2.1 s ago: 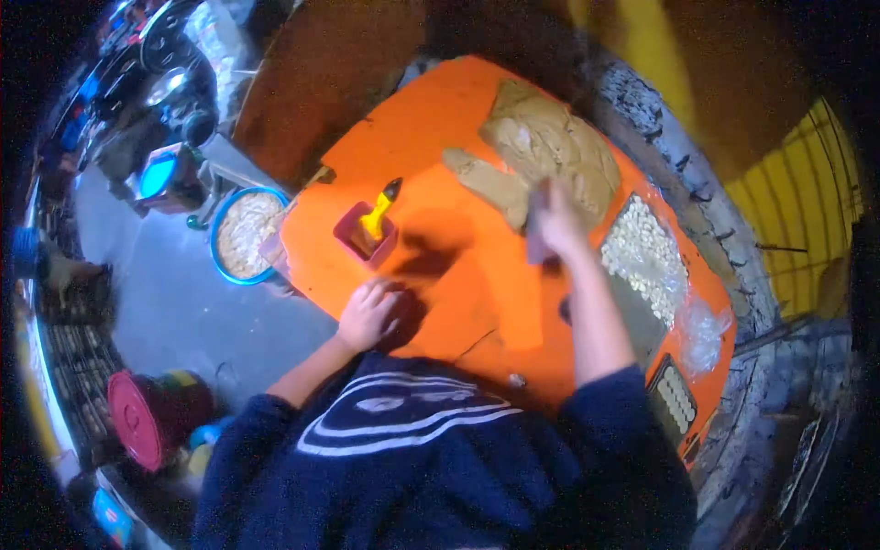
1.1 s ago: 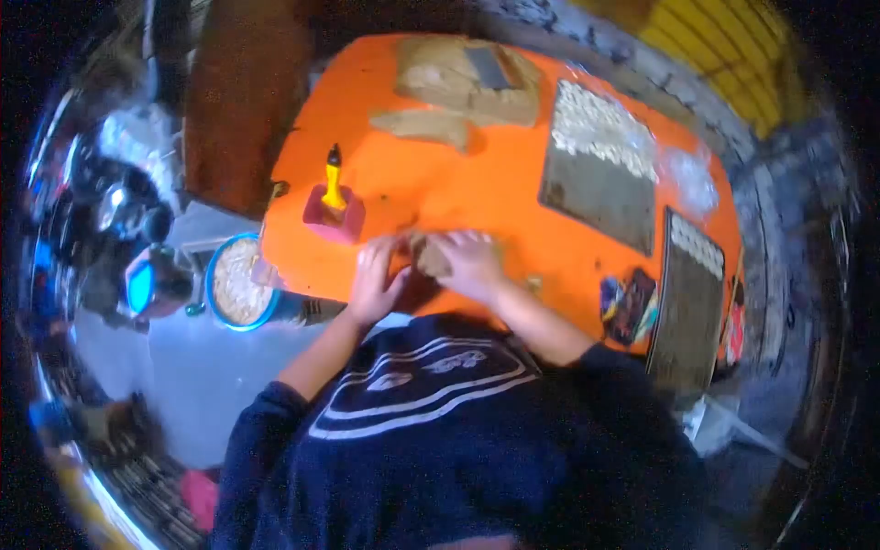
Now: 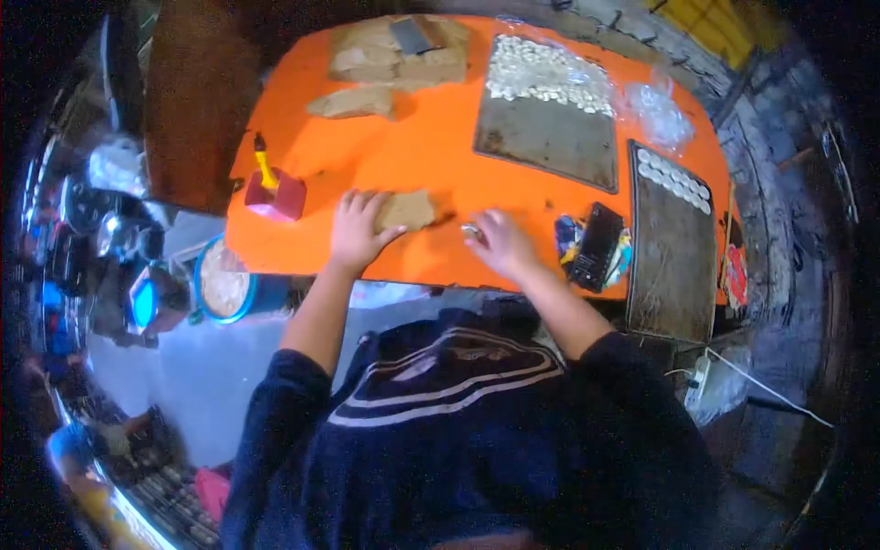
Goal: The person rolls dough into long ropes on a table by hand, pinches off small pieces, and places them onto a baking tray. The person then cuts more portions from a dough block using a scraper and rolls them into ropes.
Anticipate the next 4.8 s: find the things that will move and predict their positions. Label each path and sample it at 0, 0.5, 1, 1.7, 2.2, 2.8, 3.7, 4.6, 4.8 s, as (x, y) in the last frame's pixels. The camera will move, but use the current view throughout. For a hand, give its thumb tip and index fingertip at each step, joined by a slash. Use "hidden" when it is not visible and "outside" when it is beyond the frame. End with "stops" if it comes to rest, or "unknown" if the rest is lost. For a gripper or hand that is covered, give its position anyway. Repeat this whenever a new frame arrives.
pink cup with yellow brush: (275, 195) (275, 195) (275, 195) (275, 195) (275, 195) (269, 192) (290, 132) stops
long tan dough portion: (404, 212) (404, 212) (397, 188) (400, 208) (429, 223) (430, 222) (429, 221) (403, 237) (430, 235)
small shiny metal mold: (472, 231) (520, 226) stops
left hand: (398, 226)/(384, 193) (383, 228)/(368, 198) (397, 190)/(387, 184) (388, 205)/(380, 200) (388, 161)/(376, 138) (288, 196)/(260, 179) (415, 231)/(416, 206) (390, 259)/(392, 221) (421, 255)/(422, 218)
right hand: (477, 242)/(476, 222) (420, 235)/(419, 201) (400, 212)/(401, 190) (411, 219)/(414, 202) (425, 237)/(434, 209) (429, 237)/(437, 205) (431, 241)/(437, 209) (404, 264)/(409, 221) (475, 255)/(480, 225)

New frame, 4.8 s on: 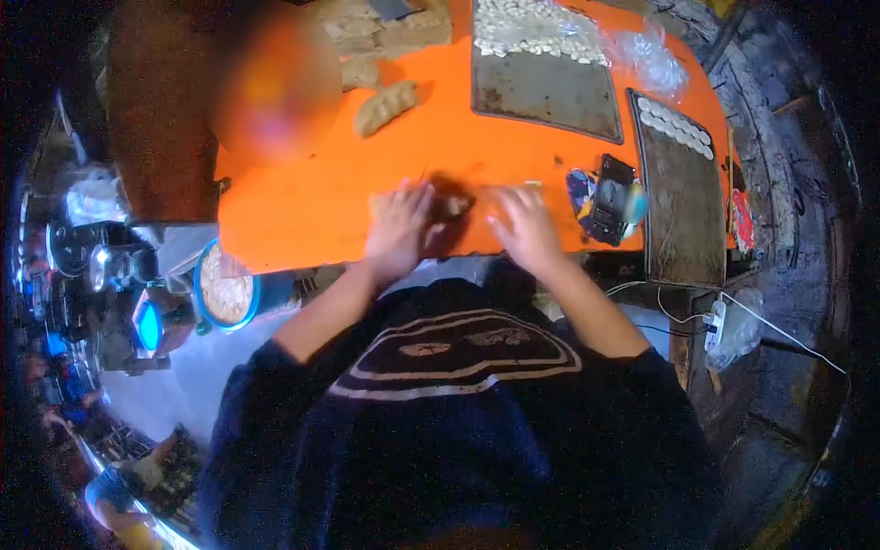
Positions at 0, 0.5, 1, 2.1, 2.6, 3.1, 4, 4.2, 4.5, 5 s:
long tan dough portion: (440, 205) (428, 197) (411, 150) (416, 204) (402, 225) (397, 177) (395, 208) (409, 212) (405, 167) (393, 214)
left hand: (435, 227)/(431, 188) (425, 222)/(421, 186) (398, 125)/(384, 93) (385, 210)/(381, 178) (372, 261)/(367, 226) (365, 175)/(335, 147) (362, 248)/(351, 213) (388, 261)/(375, 223) (384, 156)/(371, 125) (362, 235)/(346, 202)
right hand: (493, 220)/(494, 189) (491, 236)/(486, 205) (415, 126)/(434, 86) (459, 208)/(452, 181) (433, 238)/(425, 208) (401, 174)/(406, 132) (396, 257)/(388, 212) (439, 237)/(437, 195) (435, 147)/(439, 112) (396, 241)/(390, 203)

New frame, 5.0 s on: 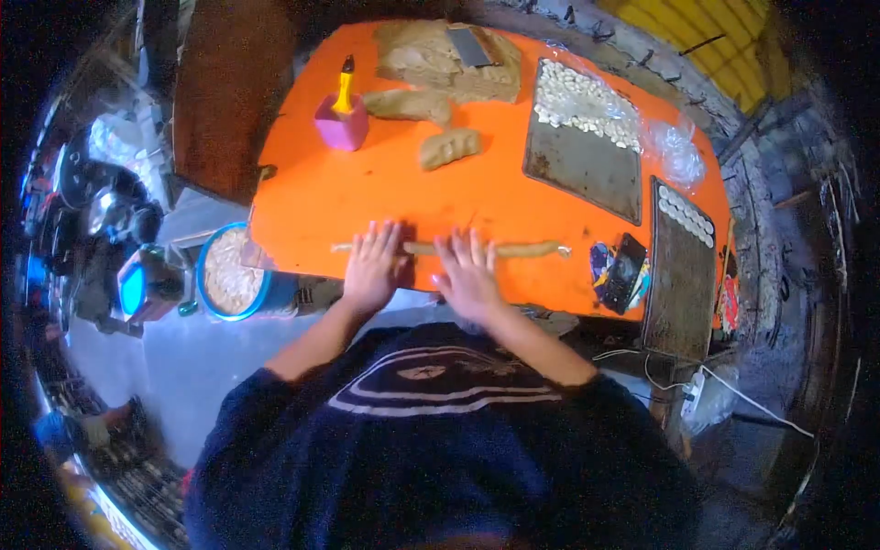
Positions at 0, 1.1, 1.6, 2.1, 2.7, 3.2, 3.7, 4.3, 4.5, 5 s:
long tan dough portion: (437, 249) (464, 247) (417, 258) (426, 254) (420, 259) (417, 244) (432, 253) (447, 247) stops
left hand: (403, 261)/(395, 226) (431, 249)/(426, 235) (462, 301)/(478, 270) (464, 270)/(457, 233) (380, 271)/(391, 250) (466, 240)/(463, 207) (395, 254)/(396, 241) (498, 299)/(503, 277) (501, 290)/(503, 268) (464, 306)/(469, 296)
right hand: (435, 275)/(438, 238) (535, 256)/(539, 234) (463, 288)/(471, 254) (485, 272)/(496, 237) (501, 286)/(502, 256) (480, 239)/(488, 205) (510, 278)/(512, 255) (521, 274)/(522, 260) (531, 281)/(532, 273) (564, 254)/(567, 243)

